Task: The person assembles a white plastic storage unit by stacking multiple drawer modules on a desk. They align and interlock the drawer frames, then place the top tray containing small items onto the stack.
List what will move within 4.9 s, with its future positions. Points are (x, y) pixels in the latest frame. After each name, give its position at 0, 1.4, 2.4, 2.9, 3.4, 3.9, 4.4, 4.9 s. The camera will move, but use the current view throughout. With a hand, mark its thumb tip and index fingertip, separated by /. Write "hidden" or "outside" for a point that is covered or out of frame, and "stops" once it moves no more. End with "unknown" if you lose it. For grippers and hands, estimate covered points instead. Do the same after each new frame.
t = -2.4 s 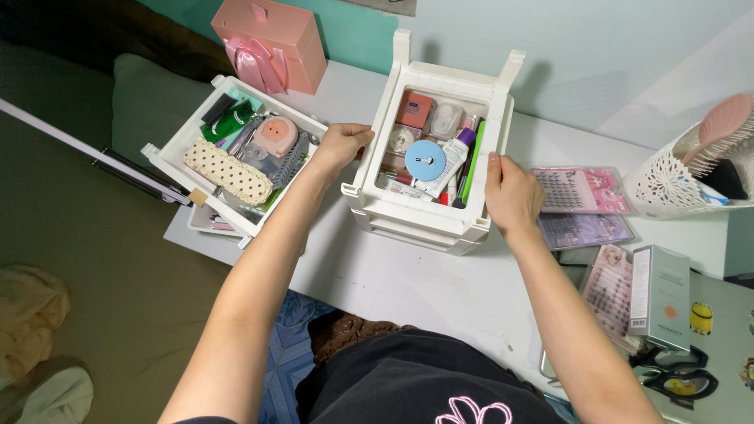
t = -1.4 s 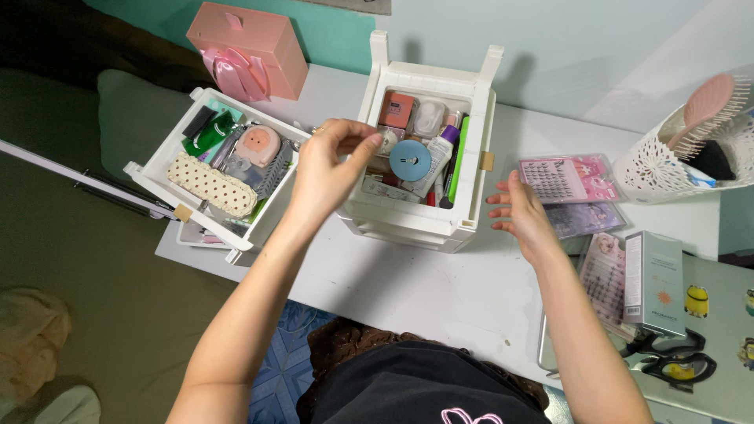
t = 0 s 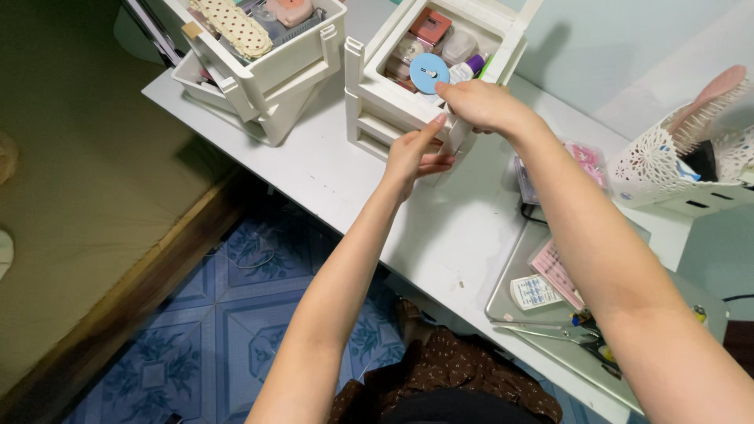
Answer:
white plastic drawer unit: (431, 80) (429, 78) (439, 64) (428, 70) (411, 71) (402, 66) (401, 72) (397, 72)
left hand: (437, 121)/(443, 141) (442, 129)/(440, 151) (446, 129)/(431, 135) (360, 123)/(357, 130) (347, 119)/(355, 99) (360, 129)/(364, 116) (365, 130)/(377, 128) (366, 98)/(368, 120)
right hand: (441, 87)/(457, 119) (460, 99)/(456, 119) (463, 106)/(461, 127) (433, 96)/(450, 103) (343, 47)/(365, 71) (350, 75)/(353, 76) (373, 72)/(366, 93) (369, 82)/(369, 99)

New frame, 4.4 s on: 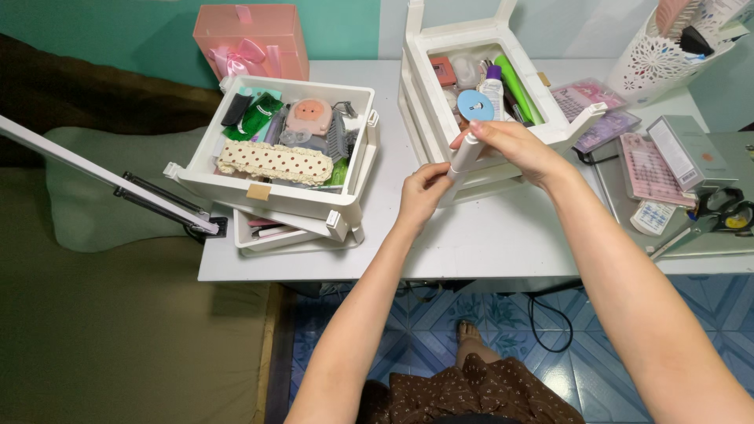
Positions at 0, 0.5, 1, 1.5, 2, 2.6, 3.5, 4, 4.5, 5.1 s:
white plastic drawer unit: (477, 108) (471, 110) (466, 112) (468, 107) (467, 104) (476, 102) (492, 114) (487, 113) (494, 108) (493, 105)
left hand: (452, 175)/(453, 167) (442, 148)/(446, 164) (447, 149)/(449, 167) (448, 146)/(452, 162) (450, 139)/(453, 156) (452, 135)/(440, 157) (468, 119)/(434, 134) (519, 138)/(478, 107) (546, 187)/(554, 119) (535, 168)/(552, 122)
right hand: (474, 123)/(457, 144) (463, 133)/(451, 147) (464, 129)/(456, 141) (467, 120)/(458, 139) (464, 121)/(455, 134) (463, 120)/(459, 124) (612, 89)/(566, 125) (600, 95)/(553, 127) (602, 98)/(540, 125) (603, 101)/(554, 117)

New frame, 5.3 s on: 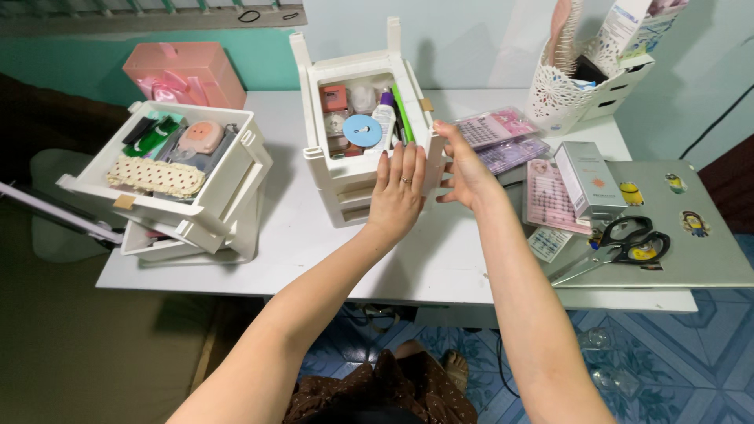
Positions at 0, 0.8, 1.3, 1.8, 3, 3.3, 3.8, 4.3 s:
left hand: (421, 193)/(417, 146) (329, 161)/(332, 174) (325, 162)/(335, 175) (327, 162)/(334, 176) (328, 145)/(318, 160) (282, 144)/(303, 154) (369, 203)/(355, 216) (392, 155)/(388, 171)
right hand: (442, 130)/(432, 148) (315, 138)/(328, 143) (324, 147)/(331, 161) (323, 148)/(333, 163) (341, 132)/(362, 151) (438, 82)/(448, 103) (423, 58)/(425, 74) (383, 69)/(387, 66)

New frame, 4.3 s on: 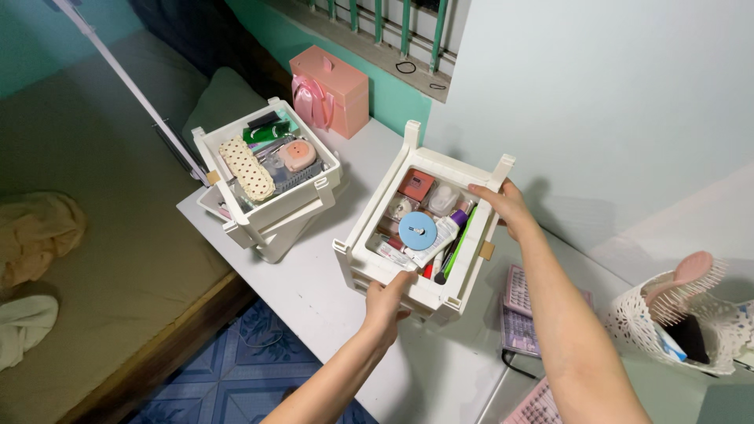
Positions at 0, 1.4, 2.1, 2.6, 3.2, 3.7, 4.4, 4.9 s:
white plastic drawer unit: (422, 232) (430, 245) (423, 240) (418, 227) (414, 220) (406, 221) (396, 226) (398, 225)
left hand: (411, 273)/(407, 276) (328, 193)/(357, 210) (413, 256)/(398, 260) (364, 195)/(370, 213) (337, 217)/(347, 221) (320, 255)/(337, 250) (334, 235)/(344, 240) (333, 230)/(344, 231)
right hand: (471, 186)/(485, 179) (463, 334)/(474, 317) (488, 284)/(462, 293) (387, 276)/(386, 278) (370, 278)/(376, 273) (377, 288)/(377, 295) (370, 265)/(388, 257) (355, 227)/(383, 238)

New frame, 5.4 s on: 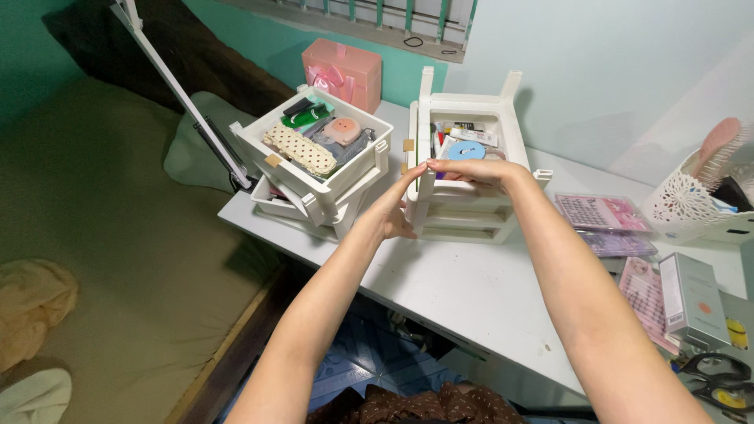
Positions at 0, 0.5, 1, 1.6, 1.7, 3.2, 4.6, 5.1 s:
white plastic drawer unit: (464, 159) (463, 157) (465, 157) (469, 159) (467, 161) (494, 160) (489, 161) (488, 169)
left hand: (418, 169)/(402, 183) (414, 168)/(406, 173) (418, 175)/(411, 180) (438, 199)/(442, 216) (465, 207)/(462, 228) (519, 201)/(508, 216) (511, 212)/(503, 228) (539, 274)/(535, 275)
right hand: (431, 164)/(442, 191) (429, 163)/(447, 191) (430, 168)/(428, 176) (524, 149)/(526, 146) (531, 170)/(534, 169) (564, 176)/(519, 205) (558, 190)/(526, 197) (511, 259)/(500, 263)

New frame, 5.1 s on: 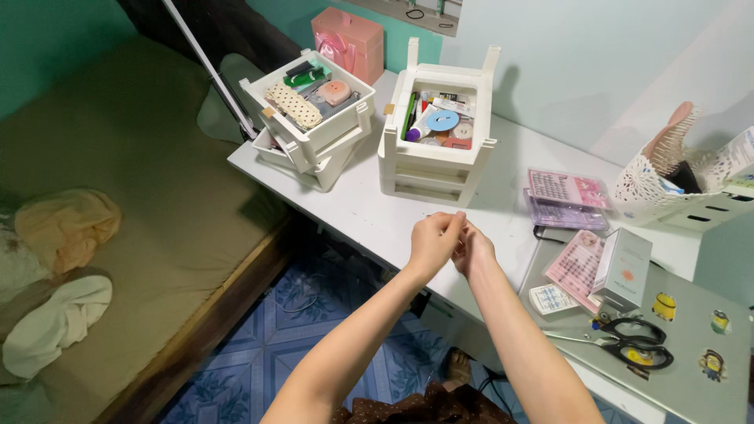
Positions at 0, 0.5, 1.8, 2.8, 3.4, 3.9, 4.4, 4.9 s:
white plastic drawer unit: (438, 127) (438, 127) (431, 125) (453, 137) (453, 134) (445, 125) (443, 129) (440, 135)
left hand: (462, 219)/(463, 222) (404, 184)/(403, 185) (405, 113)/(391, 113) (430, 145)/(391, 140) (446, 164)/(423, 144) (431, 178)/(435, 141) (432, 176)/(434, 142) (381, 160)/(373, 144)
right hand: (461, 217)/(453, 220) (456, 178)/(433, 197) (429, 158)/(423, 184) (501, 161)/(493, 176) (514, 129)/(495, 155) (483, 202)/(498, 177) (475, 199)/(495, 187) (474, 218)/(506, 214)

